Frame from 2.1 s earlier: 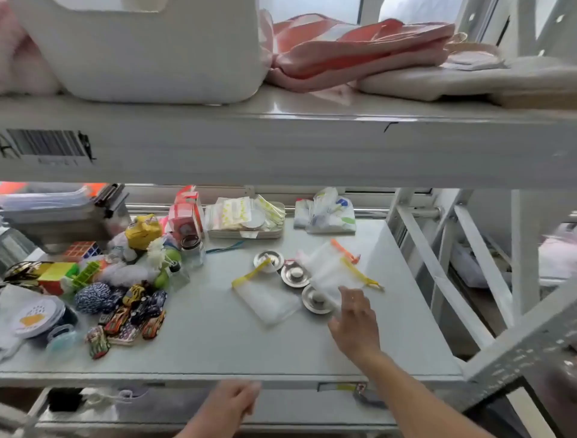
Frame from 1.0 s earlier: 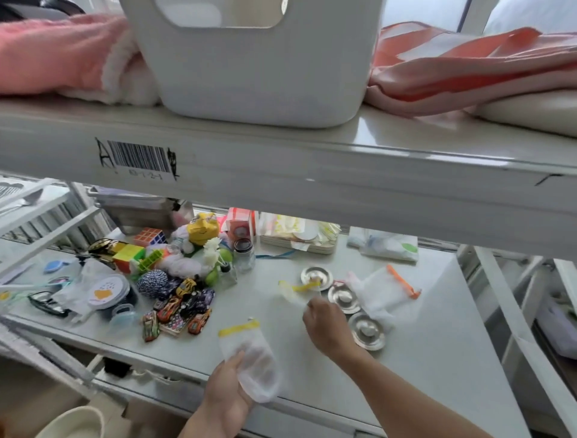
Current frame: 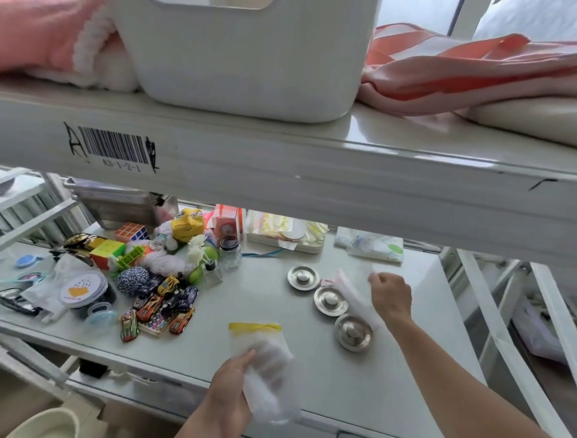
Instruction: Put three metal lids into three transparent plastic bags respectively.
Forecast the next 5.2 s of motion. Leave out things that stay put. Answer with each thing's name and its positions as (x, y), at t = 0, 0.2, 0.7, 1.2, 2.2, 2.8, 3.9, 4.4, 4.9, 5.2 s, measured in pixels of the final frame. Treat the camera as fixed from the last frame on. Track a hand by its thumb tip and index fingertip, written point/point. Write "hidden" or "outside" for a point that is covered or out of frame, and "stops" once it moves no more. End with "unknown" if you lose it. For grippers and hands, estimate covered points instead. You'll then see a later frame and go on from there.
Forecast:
small metal lid: (303, 278) (303, 278) (303, 278) (303, 278) (303, 278) (303, 278) (303, 278) (266, 295) (175, 418) (137, 427)
medium metal lid: (331, 301) (331, 301) (331, 301) (331, 301) (331, 301) (318, 297) (181, 397) (173, 408) (150, 418) (136, 424)
large metal lid: (353, 332) (353, 332) (353, 332) (353, 332) (265, 358) (241, 374) (201, 389) (190, 397) (172, 406) (161, 411)
pink-trimmed translucent bag: (352, 296) (352, 296) (352, 296) (344, 277) (256, 407) (252, 401) (193, 428) outside outside outside
orange-trimmed translucent bag: (374, 287) (339, 261) (273, 371) (265, 372) (253, 329) (231, 335) (182, 352) (165, 360) (174, 373) (131, 375)
yellow-trimmed translucent bag: (266, 370) (278, 368) (235, 336) (226, 336) hidden hidden hidden hidden hidden hidden
left hand: (255, 357)/(274, 356) (270, 352)/(287, 353) (274, 363)/(284, 357) (265, 363)/(277, 354) (258, 344)/(282, 356) (250, 369)/(254, 366) (188, 410)/(213, 376) (183, 416)/(204, 384) (182, 395)/(211, 387) (121, 408)/(184, 399)
right hand: (376, 277)/(377, 295) (339, 266)/(333, 270) (318, 336)/(317, 321) (358, 273)/(356, 286) (251, 380)/(264, 345) (298, 308)/(319, 285) (264, 304)/(286, 281) (257, 312)/(272, 289) outside/(175, 383) (155, 416)/(164, 405)

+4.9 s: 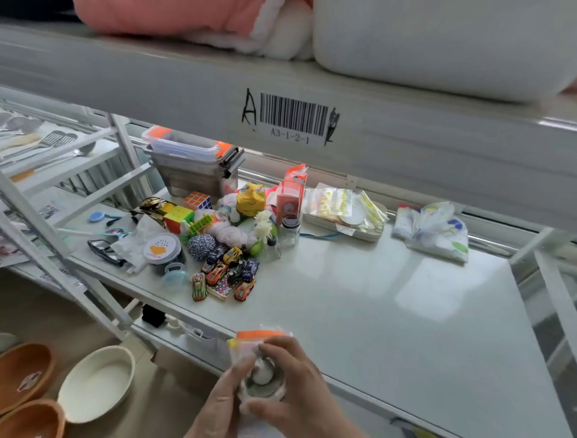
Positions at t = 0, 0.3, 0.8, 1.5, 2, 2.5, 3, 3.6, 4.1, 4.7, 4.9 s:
small metal lid: (262, 377) (231, 377) (291, 307) (348, 258) stops
medium metal lid: (237, 372) (225, 374) (205, 379) (227, 370) (257, 354) (283, 326) (340, 290) stops
large metal lid: (256, 365) (246, 368) (230, 372) (252, 364) (255, 355) (257, 348) (250, 350) (262, 351) (303, 334) (327, 322) (327, 322)
pink-trimmed translucent bag: (255, 420) (244, 419) (233, 396) (249, 343) (262, 386) (260, 384) (250, 387) (261, 388) (267, 363) (259, 381) (259, 398)
orange-trimmed translucent bag: (260, 337) (235, 333) (227, 331) (242, 320) (258, 306) (252, 310) (244, 312) (260, 311) (264, 308) (262, 316) (273, 330)
left hand: (265, 357)/(282, 354) (221, 359)/(261, 361) (214, 374)/(222, 373) (245, 364)/(254, 345) (267, 341)/(271, 328) (257, 341)/(269, 339) (240, 345)/(243, 346) (258, 344)/(260, 349) (251, 324)/(256, 333) (254, 348)/(263, 344) (264, 361)/(278, 359)
right hand: (239, 408)/(254, 345) (239, 371)/(245, 363) (296, 313)/(297, 312) (351, 273)/(359, 273) (274, 337)/(277, 340) (287, 341)/(291, 338) (345, 295)/(352, 301) (341, 307)/(336, 311) (313, 348)/(317, 346) (326, 350)/(319, 364) (272, 391)/(281, 392)

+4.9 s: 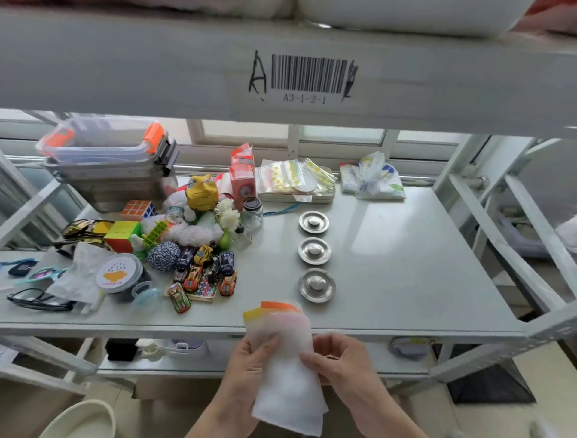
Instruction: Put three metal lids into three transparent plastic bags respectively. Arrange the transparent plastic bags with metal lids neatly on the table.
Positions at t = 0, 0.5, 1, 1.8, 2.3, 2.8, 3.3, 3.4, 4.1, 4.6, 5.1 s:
pink-trimmed translucent bag: (288, 372) (360, 318) (371, 235) (361, 229) stops
orange-trimmed translucent bag: (279, 308) (307, 336) (325, 346) (331, 347) (358, 339) (413, 233) (409, 229) (411, 228) (414, 228) stops
yellow-trimmed translucent bag: hidden (261, 303) (276, 324) (284, 323) (313, 301) (359, 347) (363, 353) (361, 353) (365, 360) (384, 382) (400, 397)
left hand: (282, 338)/(292, 331) (285, 310)/(297, 308) (297, 323)/(306, 322) (306, 323)/(319, 324) (326, 307)/(337, 306) (332, 319)/(344, 314) (339, 330)/(344, 322) (335, 329)/(346, 321) (337, 334)/(353, 329) (381, 346)/(372, 339) (329, 374)/(355, 371)
right hand: (299, 360)/(306, 358) (376, 303)/(363, 297) (382, 232)/(387, 227) (376, 225)/(380, 220) (371, 330)/(369, 336) (425, 220)/(426, 222) (425, 234)/(429, 229) (427, 233)/(430, 229) (433, 231)/(439, 231) (390, 371)/(381, 381) (411, 373)/(405, 379)

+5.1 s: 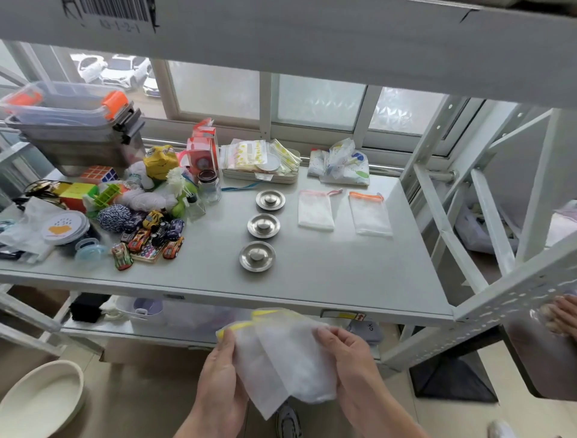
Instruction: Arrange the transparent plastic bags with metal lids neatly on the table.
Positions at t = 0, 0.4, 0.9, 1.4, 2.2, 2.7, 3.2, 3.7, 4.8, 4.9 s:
yellow-trimmed translucent bag: (298, 355) (323, 262) (316, 267) (319, 263) stops
yellow-trimmed translucent bag: (257, 370) (253, 369) (252, 368) (282, 374) (381, 277) (380, 276) (377, 270) stops
left hand: (234, 328)/(261, 329) (216, 332)/(246, 334) (215, 332)/(241, 333) (251, 328)/(277, 332) (371, 275)/(363, 255) (368, 268)/(360, 255) (309, 221)/(315, 209) (306, 225)/(315, 215) (344, 282)/(337, 260) (346, 281)/(339, 257)
right hand: (313, 334)/(308, 340) (341, 250)/(336, 252) (336, 275)/(335, 273) (341, 280)/(345, 282) (398, 281)/(403, 266) (400, 274)/(401, 261) (380, 231)/(375, 217) (365, 236)/(361, 225) (369, 295)/(368, 273) (369, 295)/(368, 272)

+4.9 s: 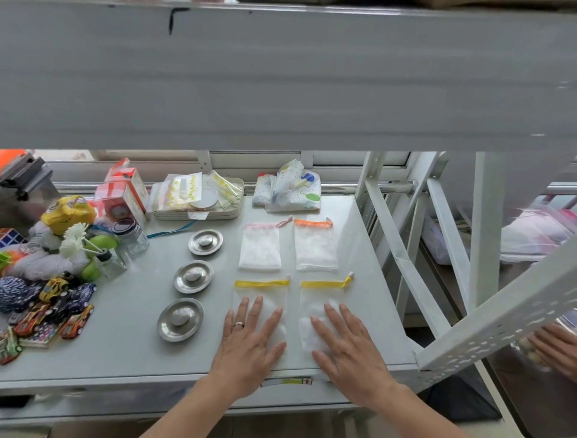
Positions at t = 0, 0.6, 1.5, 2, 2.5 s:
left hand: (283, 341)/(280, 306) (159, 330)/(167, 312) (181, 288)/(200, 274) (193, 252)/(210, 240) (173, 258)/(188, 238)
right hand: (315, 352)/(315, 320) (255, 385)/(251, 346) (157, 381)/(170, 339) (152, 396)/(173, 350) (152, 389)/(174, 347)

